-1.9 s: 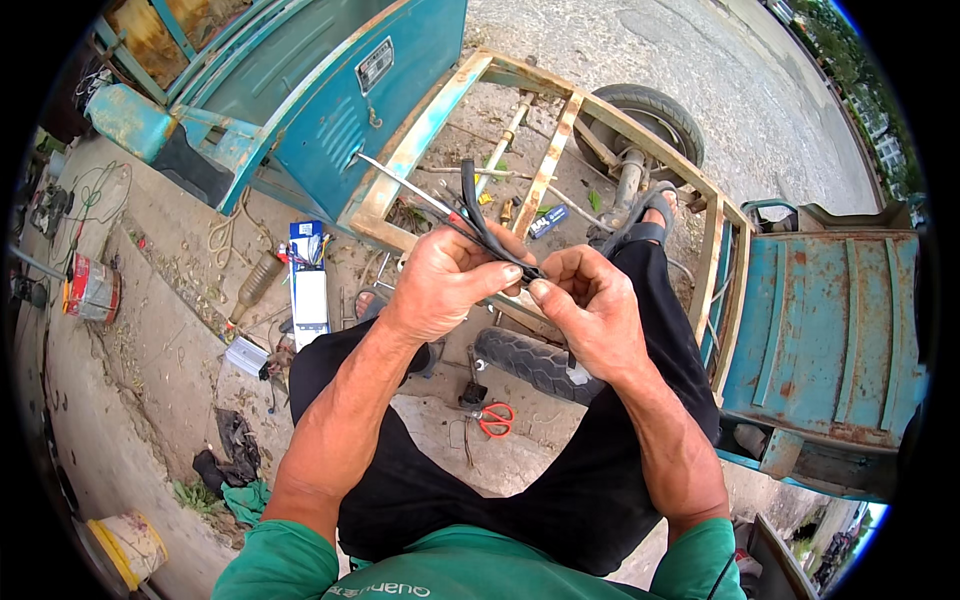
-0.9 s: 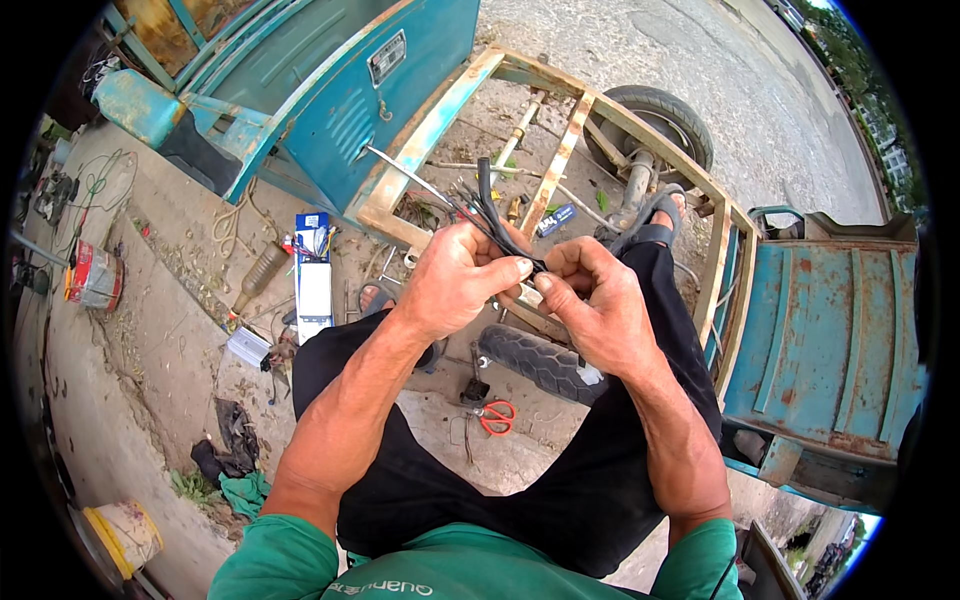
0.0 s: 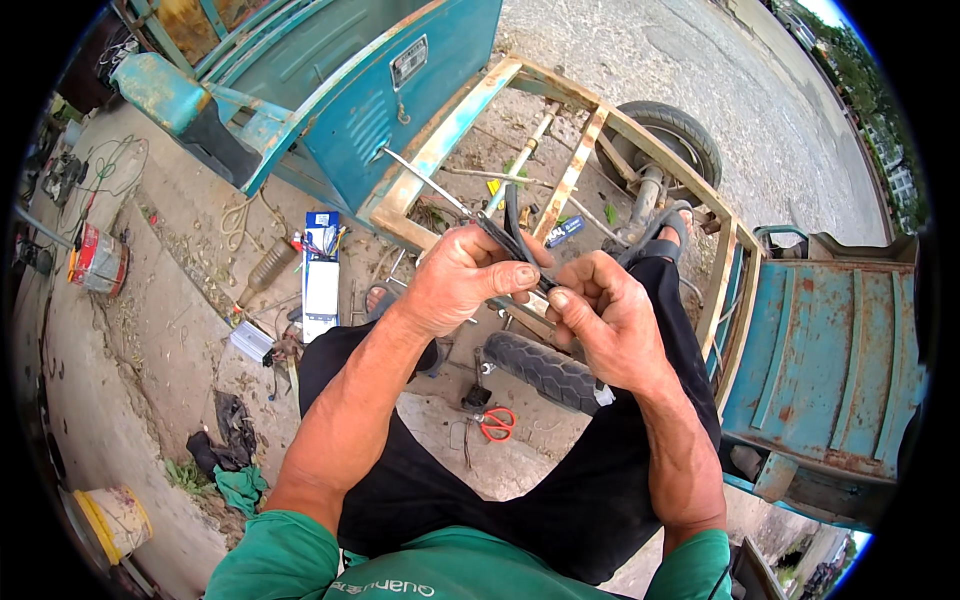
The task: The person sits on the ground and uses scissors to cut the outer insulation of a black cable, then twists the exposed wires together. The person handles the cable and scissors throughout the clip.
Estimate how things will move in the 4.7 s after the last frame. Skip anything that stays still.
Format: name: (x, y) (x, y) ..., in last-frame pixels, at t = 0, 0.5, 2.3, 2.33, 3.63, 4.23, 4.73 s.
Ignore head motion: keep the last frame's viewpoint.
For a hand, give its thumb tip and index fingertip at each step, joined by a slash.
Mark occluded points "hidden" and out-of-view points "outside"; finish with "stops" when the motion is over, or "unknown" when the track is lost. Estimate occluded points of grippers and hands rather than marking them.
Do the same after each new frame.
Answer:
black and orange wire harness with white connector: (547, 283) (550, 270) (551, 279) (552, 279) (592, 258) (568, 270) (564, 268)
black insulating sleeve: (514, 235) (525, 232) (529, 244) (530, 243) (570, 251) (552, 239) (550, 239)
left hand: (532, 271)/(540, 260) (532, 258)/(537, 249) (519, 262)/(531, 234) (519, 263)/(532, 236) (537, 249)/(547, 236) (536, 246)/(538, 208) (536, 239)/(538, 210)
right hand: (555, 297)/(564, 294) (545, 284)/(546, 278) (561, 283)/(541, 303) (561, 284)/(542, 304) (602, 257)/(578, 284) (571, 272)/(553, 292) (565, 273)/(557, 288)

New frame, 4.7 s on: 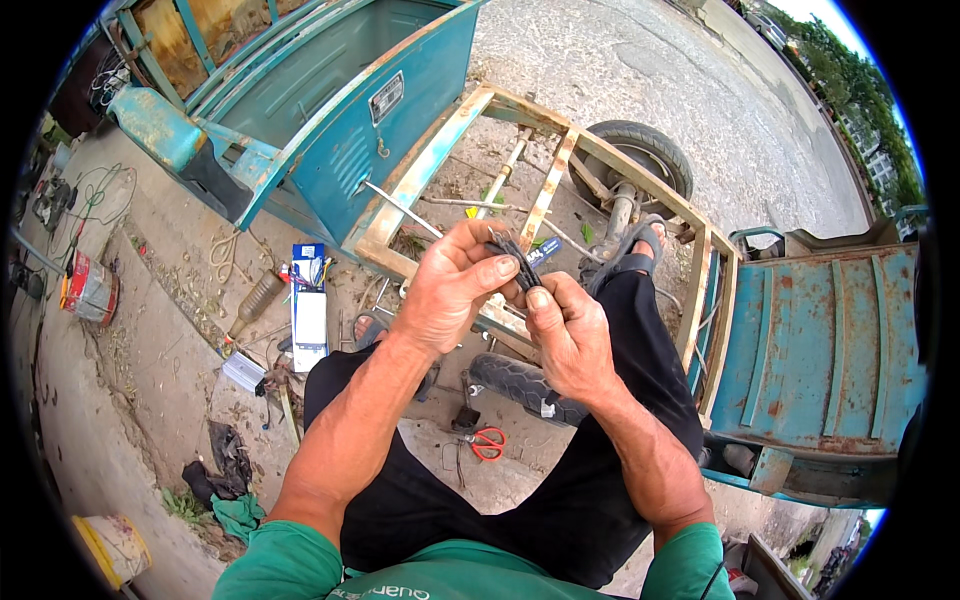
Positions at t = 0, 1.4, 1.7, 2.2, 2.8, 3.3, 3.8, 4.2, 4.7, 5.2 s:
black and orange wire harness with white connector: (533, 286) (530, 321) (525, 305) (527, 296) (534, 307) (524, 295) (528, 292) (534, 293) (545, 293) (607, 290)
black insulating sleeve: (518, 261) (509, 278) (507, 272) (514, 260) (517, 259) (504, 253) (509, 253) (514, 254) (505, 250) (459, 214)
left hand: (504, 262)/(505, 236) (513, 282)/(511, 257) (508, 277)/(509, 244) (513, 285)/(524, 269) (516, 283)/(524, 271) (523, 288)/(529, 277) (515, 272)/(527, 268) (516, 265)/(531, 267) (477, 232)/(497, 229) (435, 204)/(451, 195)
right hand: (532, 291)/(528, 305) (536, 297)/(515, 332) (531, 296)/(521, 327) (538, 287)/(524, 317) (545, 299)/(523, 323) (535, 298)/(512, 322) (536, 299)/(513, 308) (540, 297)/(515, 304) (537, 298)/(534, 284) (582, 281)/(567, 284)

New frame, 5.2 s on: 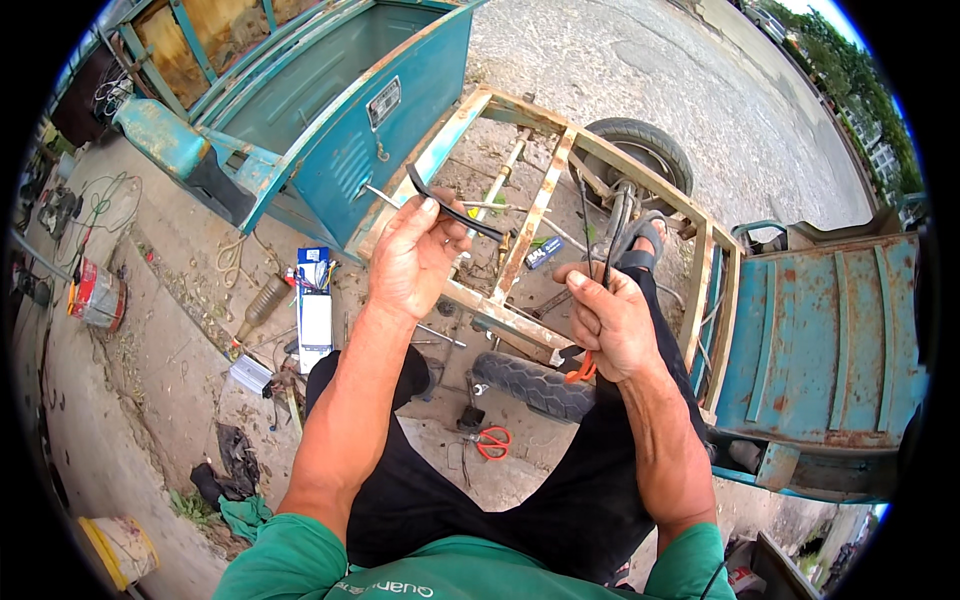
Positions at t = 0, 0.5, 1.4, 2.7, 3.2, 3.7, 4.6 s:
black and orange wire harness with white connector: (598, 283) (593, 288) (587, 296) (569, 314) (567, 308) (564, 309) (587, 318)
black insulating sleeve: (451, 213) (514, 256) (552, 285) (530, 294) (526, 269) (528, 269) (513, 281)
left hand: (428, 204)/(444, 195) (500, 260)/(508, 243) (538, 298)/(543, 290) (516, 282)/(520, 273) (514, 248)/(522, 245) (520, 251)/(522, 251) (509, 291)/(516, 273)
right hand: (573, 274)/(559, 279) (567, 272)/(565, 269) (559, 275)/(558, 275) (563, 297)/(543, 281) (555, 307)/(544, 286) (553, 311)/(541, 290) (546, 308)/(545, 310)

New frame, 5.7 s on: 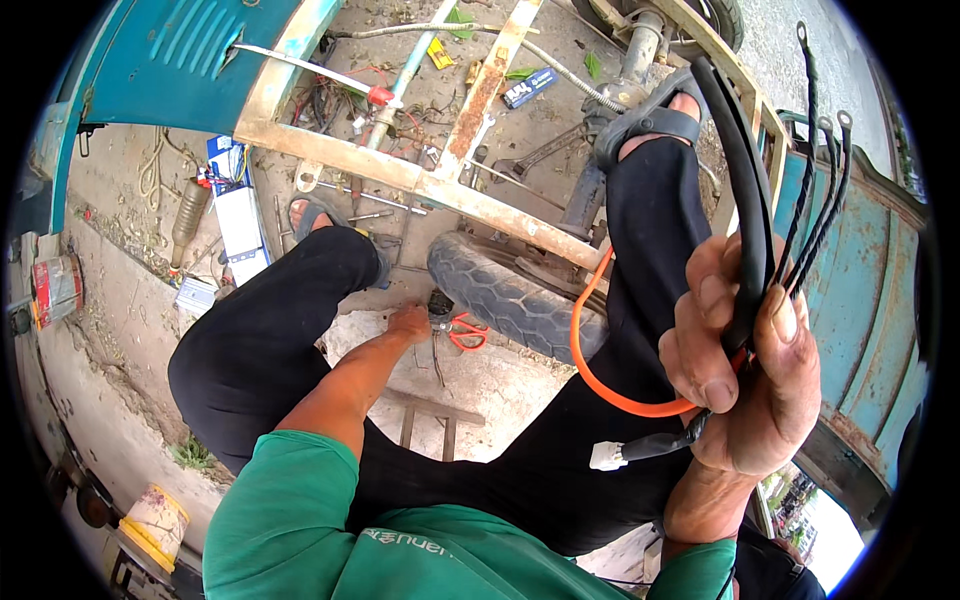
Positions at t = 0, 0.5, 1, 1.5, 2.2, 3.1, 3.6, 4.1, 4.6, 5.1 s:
black and orange wire harness with white connector: (765, 307) (737, 297) (686, 286) (640, 273) (680, 252) (730, 273) (641, 295) (628, 280) (596, 303) (588, 298)
black insulating sleeve: (747, 187) (703, 191) (631, 155) (530, 204) (635, 160) (663, 157) (528, 191) (544, 226) (522, 205) (532, 205)
orange-handled scissors: (451, 328) (448, 327) (420, 396) (446, 283) (590, 167) (503, 335) (248, 173) (330, 191) (341, 171) (366, 168)
left hand: (422, 319)/(420, 314) (427, 332)/(424, 326) (313, 355)/(311, 321) (350, 33)/(349, 101) (604, 255)/(533, 93) (500, 431)/(505, 264) (384, 226)/(322, 71) (446, 280)/(405, 104) (442, 260)/(414, 116) (467, 257)/(436, 115)
right hand: (783, 299)/(710, 252) (761, 240)/(701, 228) (692, 229)/(651, 191) (602, 243)/(592, 235) (661, 215)/(628, 205) (714, 231)/(697, 232) (629, 242)/(615, 253) (633, 241)/(589, 197) (564, 292)/(538, 254) (552, 278)/(531, 258)

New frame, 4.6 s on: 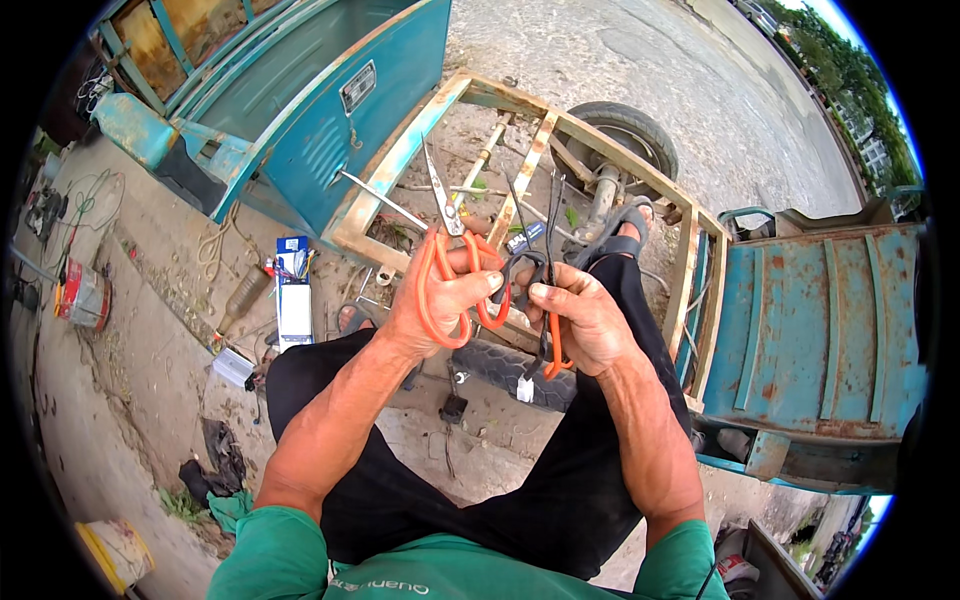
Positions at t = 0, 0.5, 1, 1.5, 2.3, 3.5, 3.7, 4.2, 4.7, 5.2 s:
black and orange wire harness with white connector: (549, 295) (547, 297) (539, 297) (543, 300) (601, 283) (601, 277) (591, 289) (588, 298) (524, 293) (516, 293)
black insulating sleeve: (518, 259) (521, 261) (521, 260) (530, 260) (569, 262) (573, 259) (554, 268) (547, 266) (475, 284) (459, 290)
orange-handled scissors: (454, 243) (462, 245) (456, 250) (455, 252) (500, 354) (430, 290) (393, 220) (363, 204) stops
left hand: (490, 276)/(478, 230) (498, 280)/(485, 231) (503, 278)/(478, 227) (511, 286)/(473, 231) (498, 404)/(523, 357) (454, 308)/(434, 273) (395, 239)/(381, 222) (361, 228)/(354, 210) (490, 291)/(498, 280) (465, 292)/(473, 288)
right hand: (535, 287)/(525, 281) (530, 285)/(522, 285) (522, 286)/(515, 284) (524, 292)/(517, 280) (577, 291)/(575, 278) (581, 287)/(593, 285) (562, 293)/(574, 287) (557, 292)/(566, 287) (495, 306)/(497, 300) (492, 301)/(502, 310)

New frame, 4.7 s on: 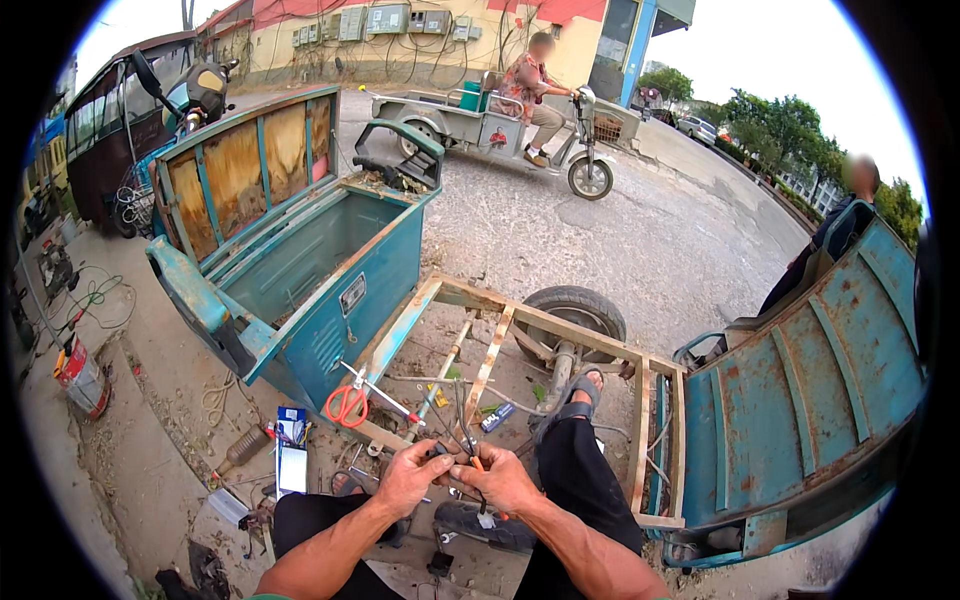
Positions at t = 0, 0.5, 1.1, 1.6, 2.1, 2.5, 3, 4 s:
black insulating sleeve: (437, 451) (425, 457) (443, 446) (444, 449) (447, 455) (434, 424) (445, 441) (445, 449)
left hand: (447, 456)/(454, 449) (430, 457)/(437, 455) (442, 449)/(438, 448) (442, 451)/(442, 450) (446, 459)/(451, 455) (428, 424)/(429, 427) (439, 440)/(444, 439) (452, 461)/(457, 456)
right hand: (451, 466)/(455, 463) (449, 462)/(458, 469) (452, 468)/(460, 464) (455, 464)/(463, 466) (459, 464)/(469, 467) (466, 453)/(462, 469) (462, 461)/(466, 474) (468, 464)/(472, 471)

